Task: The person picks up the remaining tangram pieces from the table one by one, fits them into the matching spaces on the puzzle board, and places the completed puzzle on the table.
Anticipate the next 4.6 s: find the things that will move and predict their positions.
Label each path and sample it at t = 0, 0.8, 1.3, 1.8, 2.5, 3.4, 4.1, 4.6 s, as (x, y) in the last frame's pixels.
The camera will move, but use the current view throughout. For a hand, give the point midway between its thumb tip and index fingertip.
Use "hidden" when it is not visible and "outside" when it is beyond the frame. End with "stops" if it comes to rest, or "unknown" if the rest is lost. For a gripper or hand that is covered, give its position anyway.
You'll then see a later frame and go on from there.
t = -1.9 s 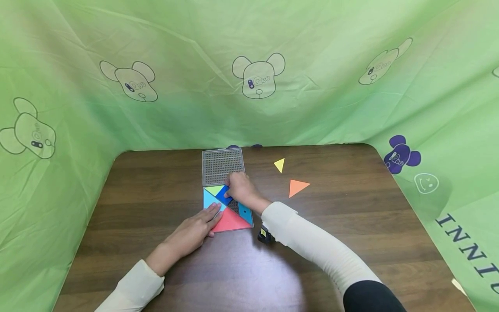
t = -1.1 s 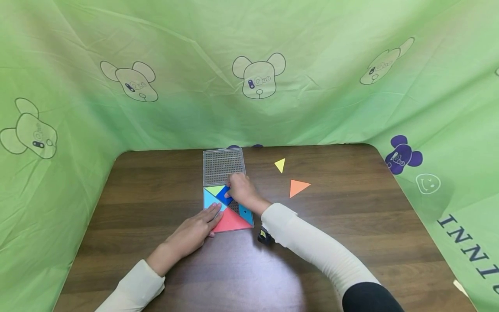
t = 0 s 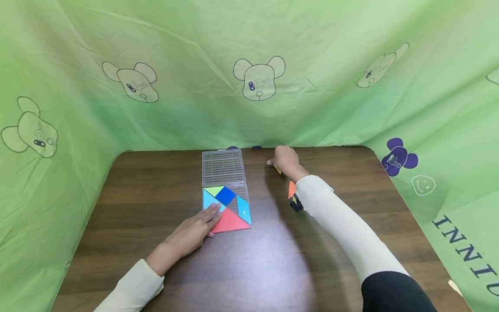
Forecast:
yellow triangle tangram piece: (278, 170) (278, 167) (281, 165) (283, 164) (277, 163) (265, 171) (256, 179) (249, 184)
right hand: (276, 164) (284, 164) (287, 161) (288, 158) (283, 156) (271, 164) (262, 174) (254, 178)

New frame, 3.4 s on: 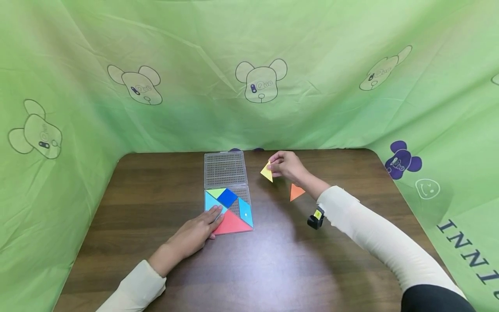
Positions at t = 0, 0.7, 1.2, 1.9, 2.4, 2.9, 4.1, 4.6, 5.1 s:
yellow triangle tangram piece: (267, 172) (257, 181) (251, 186) (243, 193) (239, 200) (236, 205) stops
right hand: (273, 166) (264, 176) (256, 180) (247, 186) (244, 194) (241, 200) stops

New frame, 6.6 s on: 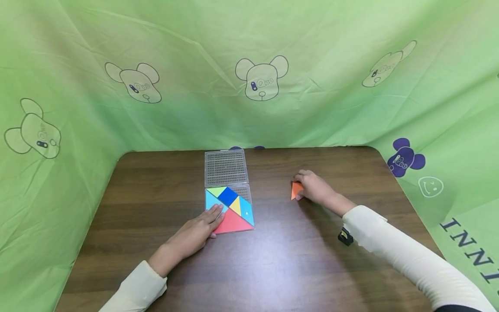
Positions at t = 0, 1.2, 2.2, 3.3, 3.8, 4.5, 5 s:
orange triangle tangram piece: (296, 189) (297, 184) (281, 175) (261, 176) (251, 178) (244, 183) (241, 187)
right hand: (300, 190) (303, 181) (287, 173) (265, 174) (256, 176) (247, 180) (245, 185)

